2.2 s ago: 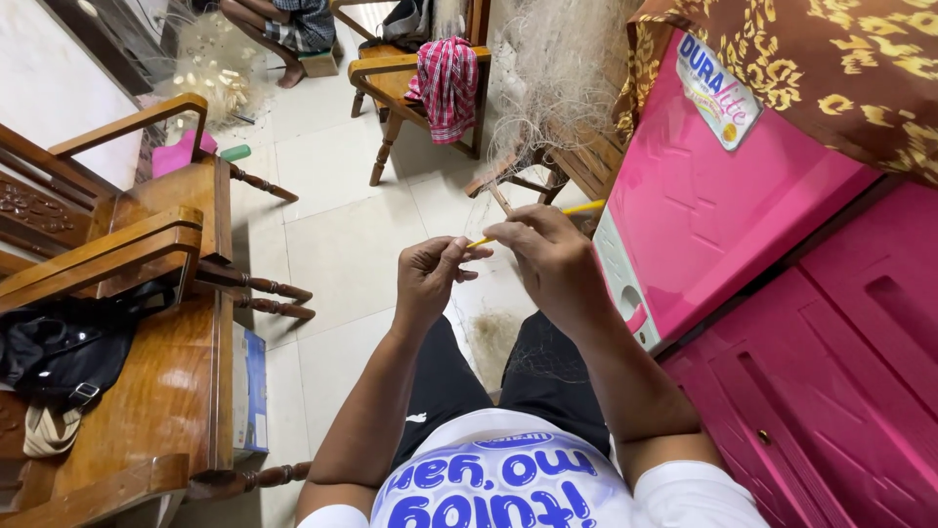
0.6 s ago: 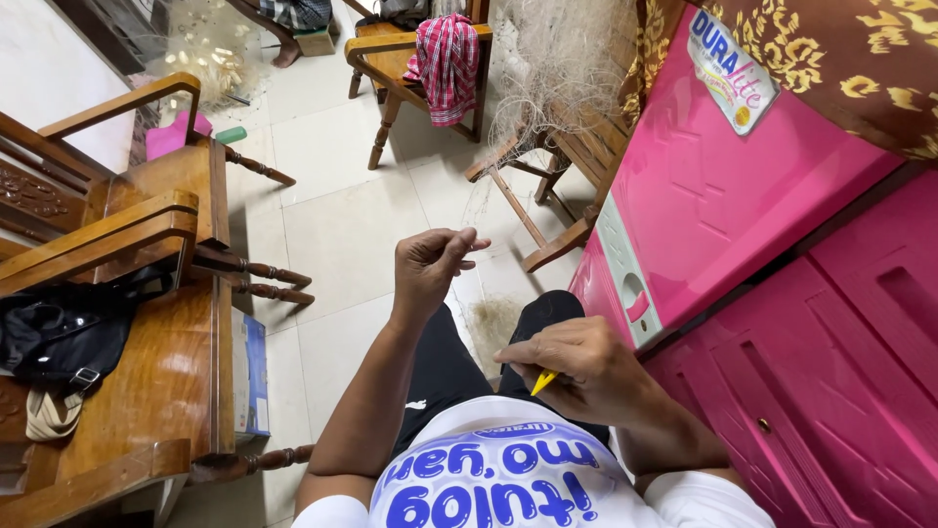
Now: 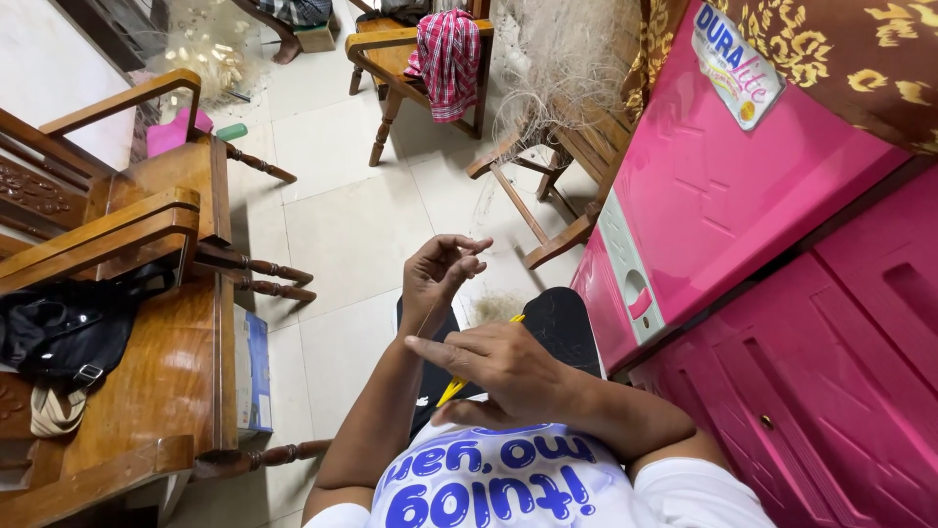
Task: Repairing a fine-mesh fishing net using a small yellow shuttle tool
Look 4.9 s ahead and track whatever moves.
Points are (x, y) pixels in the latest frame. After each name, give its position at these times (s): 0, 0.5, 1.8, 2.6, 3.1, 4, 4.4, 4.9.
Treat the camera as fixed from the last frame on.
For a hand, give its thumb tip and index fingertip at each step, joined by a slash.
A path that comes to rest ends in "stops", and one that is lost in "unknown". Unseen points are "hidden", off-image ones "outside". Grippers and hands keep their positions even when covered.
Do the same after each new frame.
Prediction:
yellow net shuttle: (478, 361) (512, 277) (502, 267) (469, 255) (474, 249) (686, 53) (612, 200) (498, 271)
fine-mesh fishing net: (560, 81) (559, 81) (565, 80) (560, 74) (563, 74) (558, 76) (544, 76) (542, 70)
left hand: (475, 256)/(474, 245) (439, 247)/(476, 253) (438, 259)/(486, 246) (397, 241)/(473, 242) (411, 240)/(476, 247) (451, 262)/(476, 250) (453, 255)/(435, 221) (454, 252)/(437, 225)
right hand: (435, 409)/(406, 338) (507, 276)/(485, 269) (497, 259)/(504, 257) (471, 252)/(462, 235) (463, 246)/(460, 238) outside/(774, 2) (621, 171)/(609, 167) (477, 248)/(476, 245)

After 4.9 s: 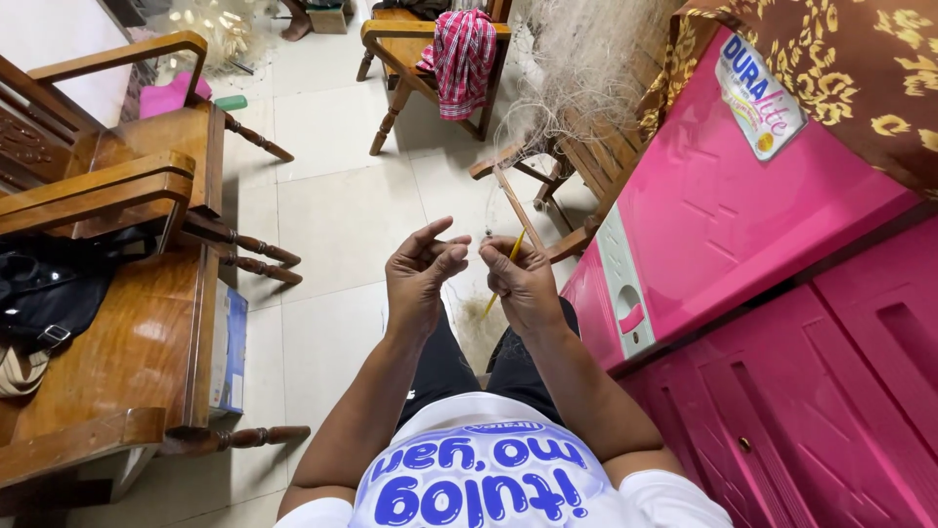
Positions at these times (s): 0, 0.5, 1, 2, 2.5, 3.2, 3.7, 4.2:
yellow net shuttle: (504, 273) (509, 277) (519, 274) (517, 283) (522, 280) (525, 274) (529, 273) (532, 271)
fine-mesh fishing net: (572, 81) (575, 85) (588, 85) (587, 85) (588, 92) (594, 101) (593, 97) (592, 92)
left hand: (464, 249)/(449, 221) (453, 244)/(449, 227) (465, 250)/(479, 233) (469, 242)/(472, 238) (460, 240)/(464, 243) (496, 246)/(461, 244) (476, 243)/(461, 244) (459, 234)/(463, 238)
right hand: (485, 248)/(485, 245) (502, 244)/(507, 241) (506, 245)/(513, 241) (516, 256)/(517, 253) (511, 252)/(508, 244) (503, 257)/(500, 252) (508, 252)/(508, 245) (517, 244)/(520, 240)

